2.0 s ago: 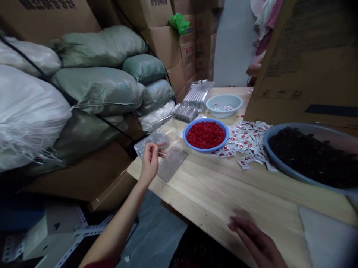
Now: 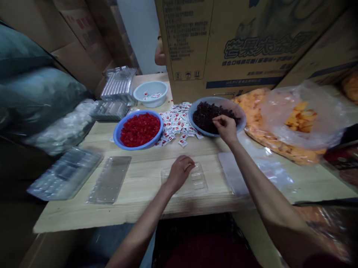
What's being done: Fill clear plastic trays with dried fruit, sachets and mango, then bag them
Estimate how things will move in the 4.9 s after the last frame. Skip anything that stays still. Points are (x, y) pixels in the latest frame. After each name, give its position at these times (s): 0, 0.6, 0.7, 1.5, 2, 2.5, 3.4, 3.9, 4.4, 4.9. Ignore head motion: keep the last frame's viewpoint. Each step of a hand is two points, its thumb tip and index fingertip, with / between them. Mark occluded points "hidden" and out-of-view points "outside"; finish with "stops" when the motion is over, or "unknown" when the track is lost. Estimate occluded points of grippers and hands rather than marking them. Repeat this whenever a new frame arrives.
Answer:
dark dried fruit piece: (214, 121) (192, 168) (194, 168) stops
red dried fruit piece: hidden hidden hidden (136, 135) (194, 173) (195, 176) stops
pair of red dried fruit pieces: hidden hidden hidden hidden hidden hidden (183, 156) (200, 182) stops
left hand: (195, 166)/(195, 167) (165, 138)/(168, 138) (153, 134)/(154, 132) (139, 136)/(139, 134) (198, 176)/(198, 177) (150, 137)/(151, 134) (180, 156)/(181, 154) (190, 162)/(193, 160) (180, 151)/(181, 151) (180, 178)/(186, 172)
right hand: (214, 124)/(211, 123) (197, 166)/(194, 169) (198, 164)/(195, 166) (207, 128)/(205, 127) (201, 171)/(200, 173) (202, 172)/(199, 173) (207, 184)/(202, 182) (209, 171)/(202, 168) (186, 137)/(183, 139) (202, 168)/(197, 166)

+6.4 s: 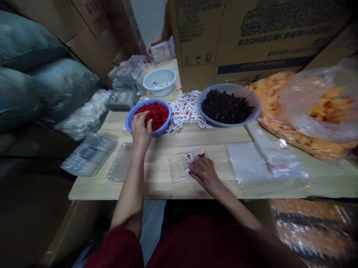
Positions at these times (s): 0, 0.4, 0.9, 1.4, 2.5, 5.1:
white and red sachet: (190, 172) (192, 170) (187, 173) (191, 174) (191, 180) (190, 177)
left hand: (155, 120)/(152, 115) (193, 175)/(193, 173) (187, 163)/(190, 159) (189, 167)/(187, 164) (190, 168)/(192, 168) (171, 151)/(167, 146)
right hand: (192, 173)/(190, 170) (205, 171)/(201, 167) (191, 176)/(186, 173) (196, 176)/(193, 174) (194, 182)/(190, 180) (323, 105)/(337, 106)

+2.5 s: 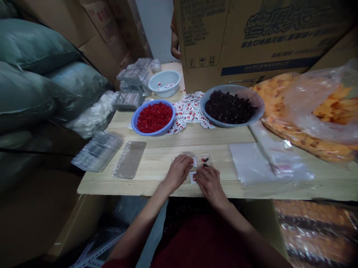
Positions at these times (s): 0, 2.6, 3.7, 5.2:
orange mango piece: hidden hidden (180, 155) (176, 168)
orange mango piece: hidden hidden (189, 161) (181, 174)
left hand: (193, 166)/(195, 165) (174, 148)/(171, 143) (177, 158)/(179, 156) (168, 173)/(170, 171)
right hand: (196, 179)/(192, 177) (329, 105)/(344, 107) (194, 156)/(193, 148) (181, 176)/(177, 174)

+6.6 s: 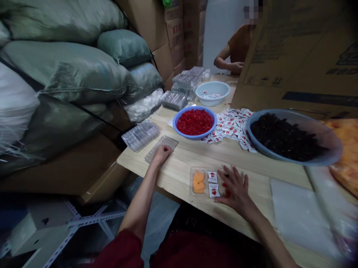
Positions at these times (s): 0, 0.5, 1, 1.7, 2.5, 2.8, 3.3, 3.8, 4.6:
clear plastic compartment tray: (211, 184) (211, 184) (211, 184) (211, 184) (213, 178) (216, 189) (227, 198) (228, 200) (216, 186)
clear flat plastic lid: (162, 149) (162, 150) (179, 161) (216, 185) (214, 177) (216, 188) (228, 198) (229, 199) (216, 186)
small clear plastic bag: (299, 214) (299, 214) (299, 214) (299, 214) (299, 214) (299, 214) (299, 214) (299, 214) (300, 206)
white and red sachet: (212, 176) (212, 176) (212, 176) (212, 176) (215, 170) (218, 180) (229, 187) (228, 189) (217, 177)
white and red sachet: (214, 191) (214, 191) (214, 191) (214, 191) (212, 184) (213, 196) (225, 205) (229, 210) (220, 194)
orange mango piece: (199, 177) (199, 177) (199, 177) (199, 177) (203, 168) (205, 179) (213, 183) (214, 189) (204, 180)
orange mango piece: (199, 187) (199, 187) (199, 187) (199, 187) (201, 176) (202, 188) (210, 195) (213, 203) (205, 194)
pair of red dried fruit pieces: (228, 194) (228, 194) (228, 194) (228, 194) (226, 191) (230, 204) (246, 216) (249, 214) (237, 194)
right hand: (215, 195)/(218, 172) (219, 199)/(224, 178) (220, 190)/(219, 177) (235, 192)/(241, 181) (234, 185)/(235, 174) (235, 190)/(246, 178) (249, 199)/(246, 189) (257, 202)/(255, 189) (287, 208)/(297, 219)

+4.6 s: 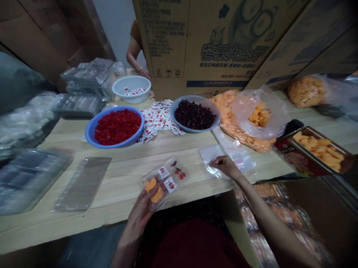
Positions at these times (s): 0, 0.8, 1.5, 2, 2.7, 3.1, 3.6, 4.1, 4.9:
clear plastic compartment tray: (165, 181) (185, 171) (193, 177) (199, 177) (213, 173) (212, 172) (222, 173) (220, 173) (262, 225)
clear flat plastic lid: (165, 180) (185, 170) (193, 177) (199, 176) (213, 172) (213, 172) (223, 172) (221, 172) (266, 227)
small clear plastic bag: (214, 159) (212, 163) (212, 162) (213, 161) (218, 165) (216, 163) (226, 171) (224, 171) (277, 229)
white and red sachet: (163, 172) (182, 162) (192, 170) (200, 169) (211, 165) (214, 166) (219, 167) (215, 168) hidden
white and red sachet: (171, 185) (191, 174) (198, 186) (207, 183) (223, 170) (225, 174) (226, 178) (228, 182) hidden
orange mango piece: (150, 184) (171, 172) (179, 179) (188, 177) (199, 176) (203, 175) (209, 180) hidden hidden
orange mango piece: (157, 195) (178, 182) (185, 190) (195, 190) (208, 187) (210, 186) (214, 189) hidden hidden
red dried fruit piece: (172, 165) (192, 156) hidden hidden hidden hidden hidden hidden hidden
dark dried fruit piece: (175, 163) (194, 155) hidden hidden hidden hidden hidden hidden hidden
red dried fruit piece: (177, 172) (196, 162) hidden hidden hidden hidden hidden hidden hidden
dark dried fruit piece: (178, 169) (198, 161) hidden hidden hidden hidden hidden hidden hidden
pair of red dried fruit pieces: (182, 176) (202, 166) (207, 177) (215, 176) (228, 174) (231, 174) (234, 173) (233, 172) hidden
left hand: (159, 189)/(157, 178) (180, 175)/(177, 167) (189, 184)/(185, 175) (199, 180)/(195, 172) (211, 177)/(206, 173) (213, 177)/(208, 170) (217, 190)/(216, 183) (198, 183)/(194, 178) (263, 244)/(249, 220)
right hand: (210, 165)/(215, 168) (206, 168)/(210, 169) (207, 160)/(207, 163) (207, 164)/(206, 167) (221, 184)/(217, 183) (217, 167)/(213, 167) (216, 179)/(212, 180) (202, 189)/(198, 193) (292, 262)/(280, 232)

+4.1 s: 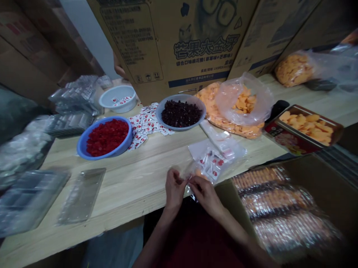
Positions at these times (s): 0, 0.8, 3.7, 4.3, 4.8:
clear plastic compartment tray: (208, 165) (243, 210) hidden hidden hidden
clear flat plastic lid: (208, 165) (243, 209) hidden hidden hidden
small clear plastic bag: (209, 163) (242, 205) hidden hidden hidden
clear plastic compartment tray: hidden hidden (9, 207) (154, 172) (157, 176)
left hand: (188, 179)/(184, 175) (240, 226)/(229, 206) outside (142, 207)/(145, 209) (117, 139)/(116, 138)
right hand: (190, 184)/(187, 188) (268, 239)/(254, 212) (162, 194)/(161, 190) (167, 171)/(173, 160) (181, 173)/(181, 168)

